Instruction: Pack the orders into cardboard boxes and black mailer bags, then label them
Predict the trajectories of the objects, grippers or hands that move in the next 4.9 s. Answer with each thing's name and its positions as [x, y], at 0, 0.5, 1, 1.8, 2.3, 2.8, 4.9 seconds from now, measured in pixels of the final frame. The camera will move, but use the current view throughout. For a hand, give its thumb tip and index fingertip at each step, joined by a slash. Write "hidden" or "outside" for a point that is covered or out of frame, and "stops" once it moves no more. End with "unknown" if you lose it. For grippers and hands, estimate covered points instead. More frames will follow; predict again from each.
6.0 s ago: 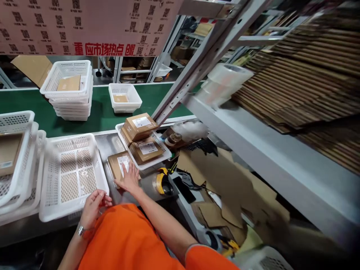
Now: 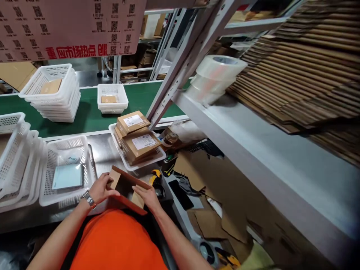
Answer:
brown cardboard box with white lettering: [128, 191] [127, 194] [128, 196] [125, 198] [124, 194] [131, 198] [116, 184]
yellow tape dispenser: [156, 182] [156, 182] [159, 184] [135, 187] [138, 196] [138, 194] [150, 182]
right hand: [131, 188]/[132, 181] [144, 193]/[141, 182] [156, 187]/[158, 176] [145, 188]/[139, 190] [140, 205]/[137, 196] [137, 203]/[134, 194] [133, 187]/[134, 185]

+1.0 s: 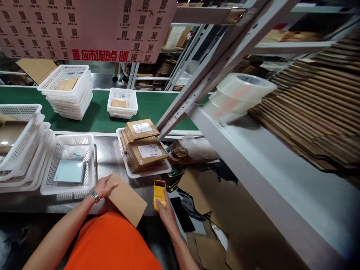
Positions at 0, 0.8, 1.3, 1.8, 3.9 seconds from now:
brown cardboard box with white lettering: [126, 200] [123, 201] [122, 197] [128, 202] [116, 186]
yellow tape dispenser: [160, 195] [135, 193] [136, 201] [136, 199] [151, 190]
left hand: [117, 183]/[117, 177] [119, 168]/[119, 179] [110, 170]/[109, 178] [116, 175]/[115, 183] [74, 185]/[76, 163]
right hand: [156, 197]/[159, 187] [144, 195]/[138, 196] [137, 211]/[134, 201] [134, 208]/[132, 199] [132, 192]/[134, 191]

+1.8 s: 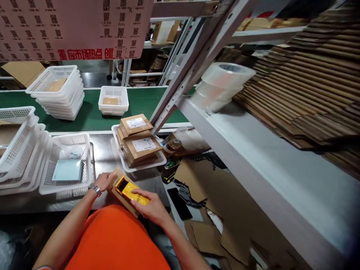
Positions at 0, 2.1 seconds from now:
brown cardboard box with white lettering: [124, 195] [112, 181]
yellow tape dispenser: [131, 192] [146, 183]
left hand: [113, 171]/[112, 180] [72, 184]/[74, 163]
right hand: [129, 200]/[127, 192] [128, 186]/[130, 185]

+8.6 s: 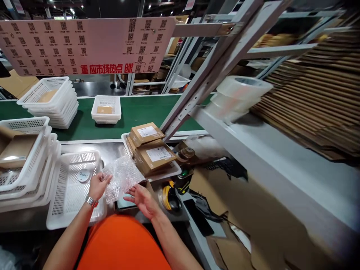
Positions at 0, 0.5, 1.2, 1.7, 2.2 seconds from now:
clear bubble wrap pouch: [122, 177] [122, 180] [131, 178] [126, 175] [122, 178]
small round tin with light blue lid: [84, 176] [84, 176] [89, 168] [97, 174] [109, 183]
left hand: [113, 175]/[108, 182] [115, 174]/[105, 182] [94, 170]/[90, 167] unknown
right hand: [137, 182]/[128, 184] [130, 184]/[139, 179] [133, 174]/[135, 176] [128, 173]/[131, 172] [122, 180]/[121, 175]

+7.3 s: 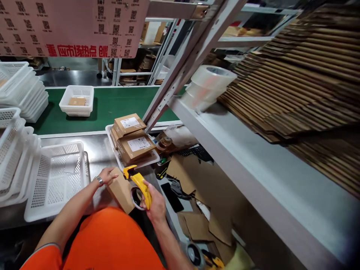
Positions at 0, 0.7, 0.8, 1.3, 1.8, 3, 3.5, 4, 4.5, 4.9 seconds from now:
brown cardboard box with white lettering: [121, 191] [119, 194] [119, 193] [117, 189] [118, 192] [110, 191] [107, 187] [113, 182] [107, 179] [107, 179]
yellow tape dispenser: [138, 189] [128, 186] [127, 187] [127, 190] [127, 191] [148, 184] stops
white shipping label: hidden hidden hidden hidden hidden hidden hidden [77, 162] [100, 187] [115, 194]
left hand: [118, 176]/[119, 172] [120, 168]/[119, 178] [122, 171]/[118, 179] [111, 168]/[107, 174] [118, 173]/[111, 179] [93, 190]/[104, 196] [75, 172]/[77, 173] [75, 170]/[75, 171] [93, 186]/[89, 189] [108, 189]/[107, 190]
right hand: [143, 184]/[137, 182] [135, 187]/[131, 188] [133, 189]/[130, 188] [126, 198]/[126, 190] [128, 201]/[128, 192] [122, 185]/[118, 182] [109, 195]/[115, 185] [120, 189]/[125, 182] [108, 183]/[112, 172] [117, 202]/[118, 201]

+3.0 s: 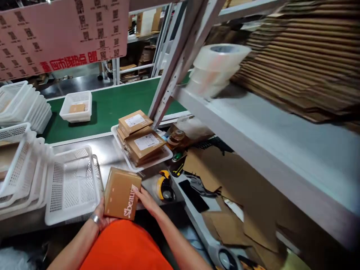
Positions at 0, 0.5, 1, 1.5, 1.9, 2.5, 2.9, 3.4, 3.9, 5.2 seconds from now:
brown cardboard box with white lettering: [122, 194] [119, 190] [125, 184] [118, 182] stops
white shipping label: hidden hidden [87, 167] [109, 191] [125, 198] [133, 207] [136, 212] [140, 213] [144, 219] [202, 260]
left hand: [105, 194]/[117, 200] [86, 178]/[88, 178] [86, 175]/[87, 176] [103, 190]/[100, 194] [117, 193]/[117, 194] [141, 216]/[138, 214] [146, 221]/[141, 219] [149, 222]/[144, 220] [147, 224]/[137, 209] [183, 238]/[184, 242]
right hand: [133, 187]/[129, 185] [122, 198]/[127, 187] [133, 192]/[137, 184] [117, 187]/[121, 175] [128, 206]/[130, 205] [149, 230]/[144, 227] [155, 237]/[149, 233] [161, 242]/[153, 236] [160, 241]/[155, 236] [217, 265]/[203, 246]

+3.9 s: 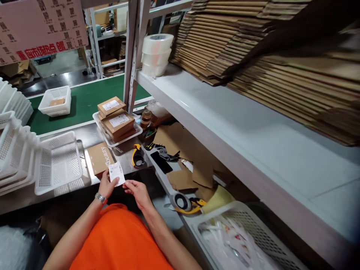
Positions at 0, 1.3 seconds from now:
white shipping label: [116, 174] [153, 190]
left hand: [119, 177]/[114, 172] [140, 178]/[141, 180]
right hand: [124, 181]/[123, 183] [161, 190]/[158, 185]

